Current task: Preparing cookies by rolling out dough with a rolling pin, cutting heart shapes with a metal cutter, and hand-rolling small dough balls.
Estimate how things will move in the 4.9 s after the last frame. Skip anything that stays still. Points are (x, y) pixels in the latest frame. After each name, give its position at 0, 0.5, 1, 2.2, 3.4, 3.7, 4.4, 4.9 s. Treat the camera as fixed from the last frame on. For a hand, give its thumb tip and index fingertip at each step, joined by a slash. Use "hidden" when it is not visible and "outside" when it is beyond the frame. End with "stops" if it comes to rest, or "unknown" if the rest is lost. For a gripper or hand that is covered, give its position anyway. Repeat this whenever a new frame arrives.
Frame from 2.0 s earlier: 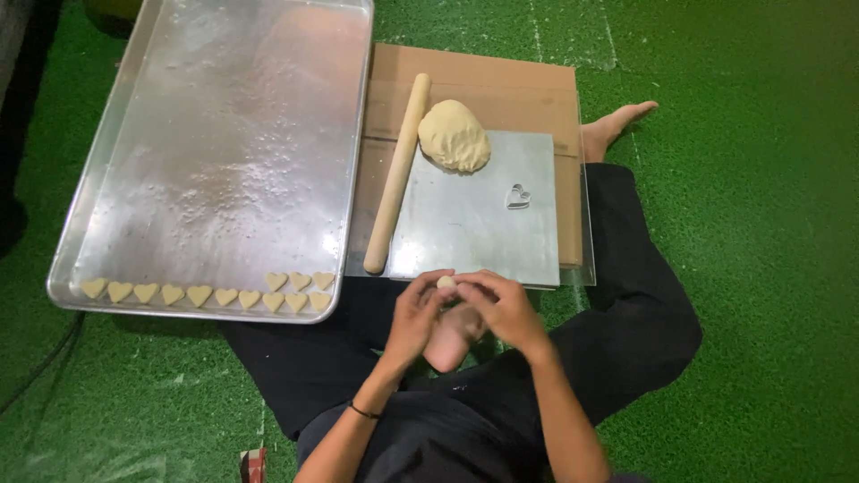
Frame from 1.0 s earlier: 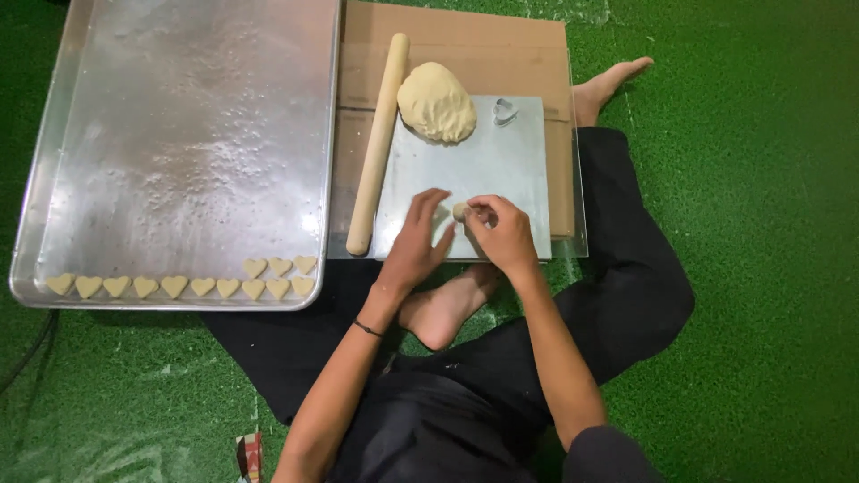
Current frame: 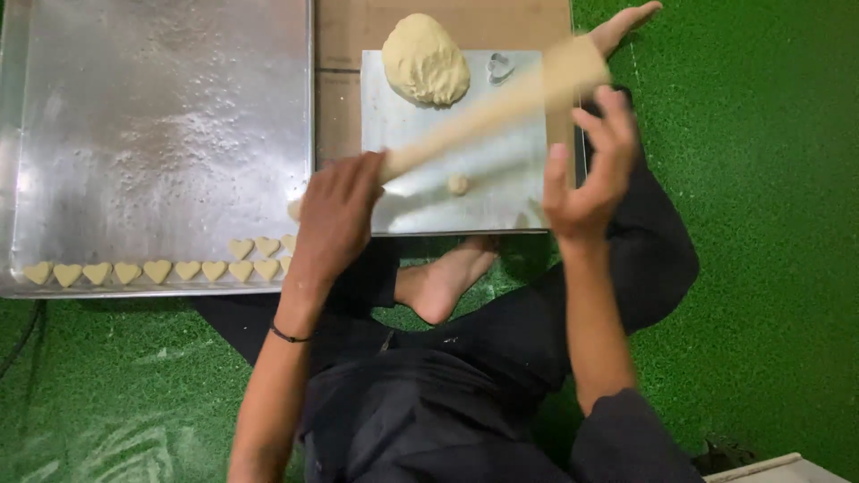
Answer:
wooden rolling pin: (450, 137) (459, 181) (450, 187) (448, 198) (455, 199) (453, 181) stops
left hand: (377, 192)/(383, 151) (415, 197)/(430, 173) (419, 168)/(405, 140) (413, 181)/(393, 153) (423, 177)/(398, 147) (417, 154)/(388, 122) (416, 163)/(388, 136) (421, 171)/(387, 145)
right hand: (558, 140)/(567, 112) (539, 157)/(547, 167) (523, 154)/(512, 148) (519, 169)/(520, 143) (514, 171)/(527, 138) (513, 143)/(535, 109) (509, 149)/(535, 110) (501, 160)/(535, 115)

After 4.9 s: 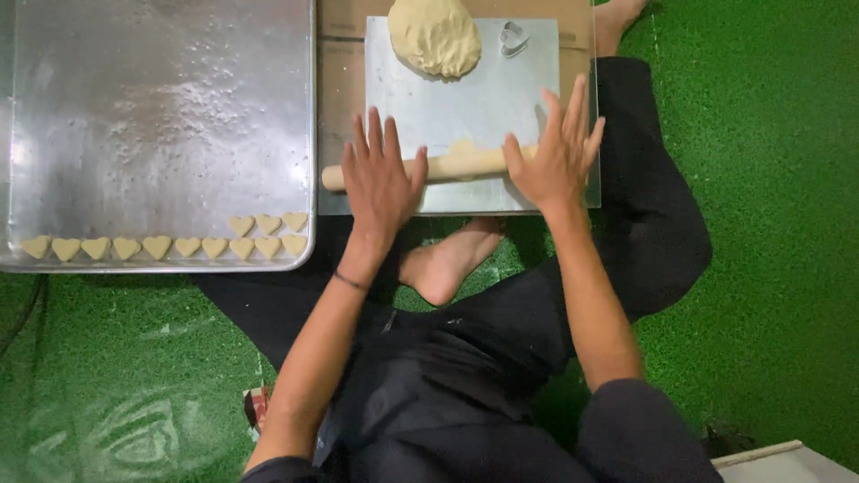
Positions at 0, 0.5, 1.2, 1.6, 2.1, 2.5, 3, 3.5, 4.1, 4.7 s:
wooden rolling pin: (455, 166) (456, 138) (471, 204) (471, 206) (471, 207) (471, 208) (471, 207) (475, 155) stops
small cookie dough piece: (463, 145) (463, 145) (451, 155) (445, 156) (437, 162) (437, 168) (466, 155) (471, 142) stops
left hand: (424, 148)/(388, 119) (424, 100)/(390, 67) (445, 217)/(433, 191) (445, 219)/(434, 193) (446, 219)/(435, 193) (446, 219)/(436, 192) (445, 218)/(435, 193) (451, 168)/(432, 139) (449, 169)/(429, 125) (447, 156)/(410, 110)
right hand: (508, 138)/(546, 91) (511, 99)/(547, 50) (460, 153)/(458, 129) (460, 159)/(465, 143) (463, 152)/(465, 152) (463, 168)/(462, 161) (486, 156)/(499, 138) (531, 119)/(538, 101) (525, 128)/(528, 104) (521, 123)/(538, 89)

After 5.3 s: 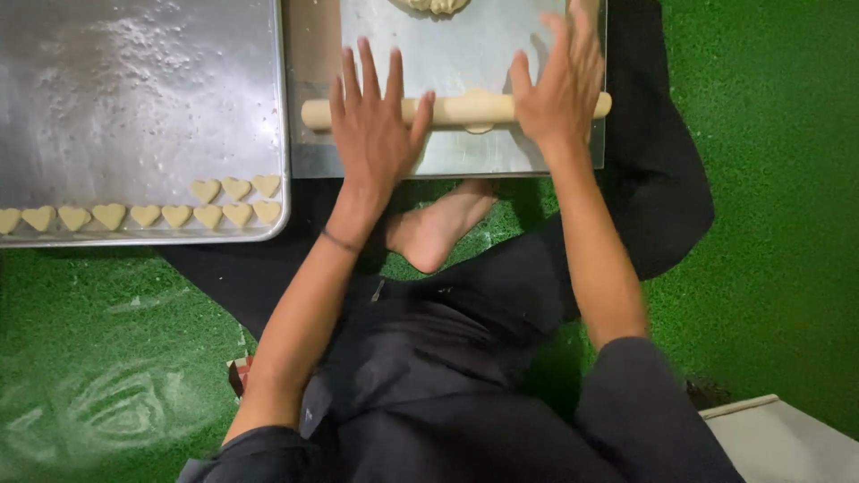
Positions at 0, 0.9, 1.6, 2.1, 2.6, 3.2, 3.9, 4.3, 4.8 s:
wooden rolling pin: (456, 110) (447, 164) (453, 175) (456, 176) (453, 177) (452, 176) (453, 177) (468, 120) (455, 97)
small cookie dough piece: (479, 126) (479, 126) (468, 118) (468, 129) (477, 124) (465, 117) (465, 105) stops
left hand: (432, 96)/(390, 50) (435, 173)/(404, 115) (425, 184)/(421, 143) (426, 182)/(421, 142) (424, 184)/(419, 144) (423, 183)/(420, 145) (420, 182)/(420, 147) (439, 140)/(422, 108) (437, 90)/(410, 52)
right hand: (520, 58)/(545, 19) (503, 135)/(515, 105) (488, 118)/(503, 93) (489, 119)/(484, 114) (480, 134)/(495, 105) (472, 134)/(478, 114) (467, 142)/(479, 98) (531, 67)/(532, 53) (519, 25)/outside

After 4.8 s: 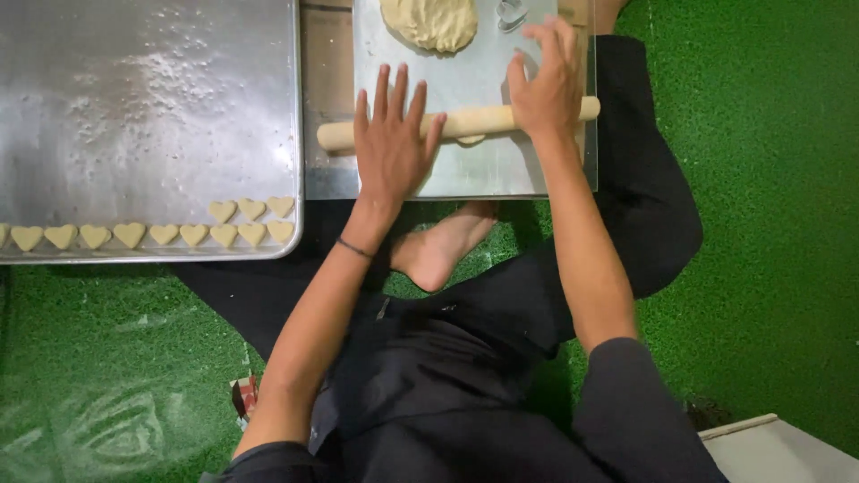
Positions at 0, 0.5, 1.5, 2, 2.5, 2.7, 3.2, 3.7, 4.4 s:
wooden rolling pin: (459, 123) (461, 117) (455, 169) (457, 183) stops
metal heart cookie cutter: (510, 15) (510, 15) (503, 18) (478, 119) (474, 123) stops
left hand: (443, 117)/(418, 83) (449, 94)/(415, 43) (447, 184)/(432, 149) (447, 192)/(438, 160) stops
right hand: (518, 59)/(525, 36) (527, 46)/(544, 13) (512, 40)/(509, 11) (473, 126)/(489, 91) (464, 133)/(483, 109) (468, 91)/(473, 72) (439, 64)/(435, 68) (434, 61)/(437, 69) (435, 61)/(441, 73)

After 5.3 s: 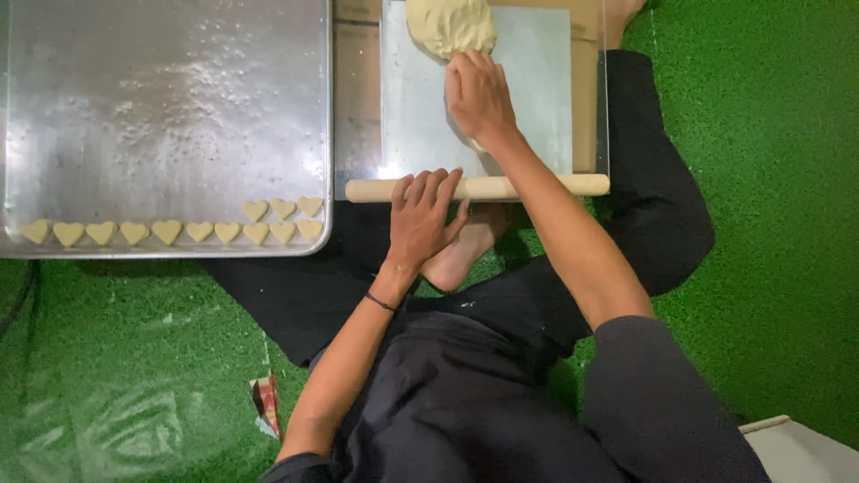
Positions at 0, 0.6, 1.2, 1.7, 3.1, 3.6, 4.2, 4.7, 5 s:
metal heart cookie cutter: (487, 133) (487, 133) (496, 130) (547, 93) hidden (535, 85) stops
small cookie dough piece: (483, 134) (483, 134) (483, 134) (483, 134) (483, 134) (481, 139) (481, 139) (473, 137) (390, 144)
dough scrap ring with heart-shaped hole: hidden hidden hidden (496, 123) (500, 106) (514, 51) stops
right hand: (453, 72)/(456, 84) (497, 54)/(484, 50) (492, 138)/(492, 118) (540, 100)/(544, 76) (518, 92)/(517, 90) (495, 138)/(506, 119) (494, 146)/(509, 125) (495, 133)/(491, 127) (421, 139)/(415, 126)

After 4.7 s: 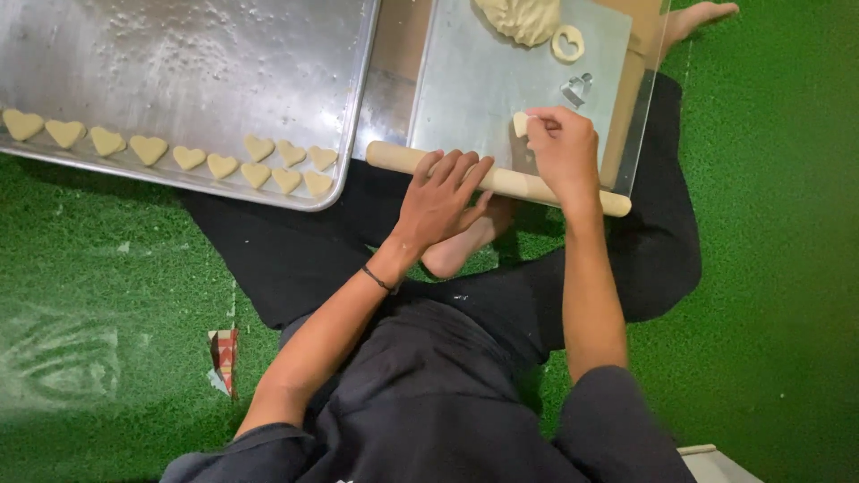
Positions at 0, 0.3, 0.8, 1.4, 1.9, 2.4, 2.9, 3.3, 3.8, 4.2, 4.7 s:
small cookie dough piece: (522, 125) (450, 111) (217, 127) (212, 134) (224, 128) stops
dough scrap ring with heart-shaped hole: (568, 43) (568, 43) (568, 43) (568, 43) (568, 43) (567, 35) outside hidden hidden hidden hidden
right hand: (534, 125)/(530, 117) (467, 113)/(462, 97) (249, 124)/(239, 116) (242, 132)/(238, 125) (493, 34)/(497, 7) (572, 42)/(571, 23) outside outside (520, 9)/outside (522, 4)/outside (519, 25)/outside

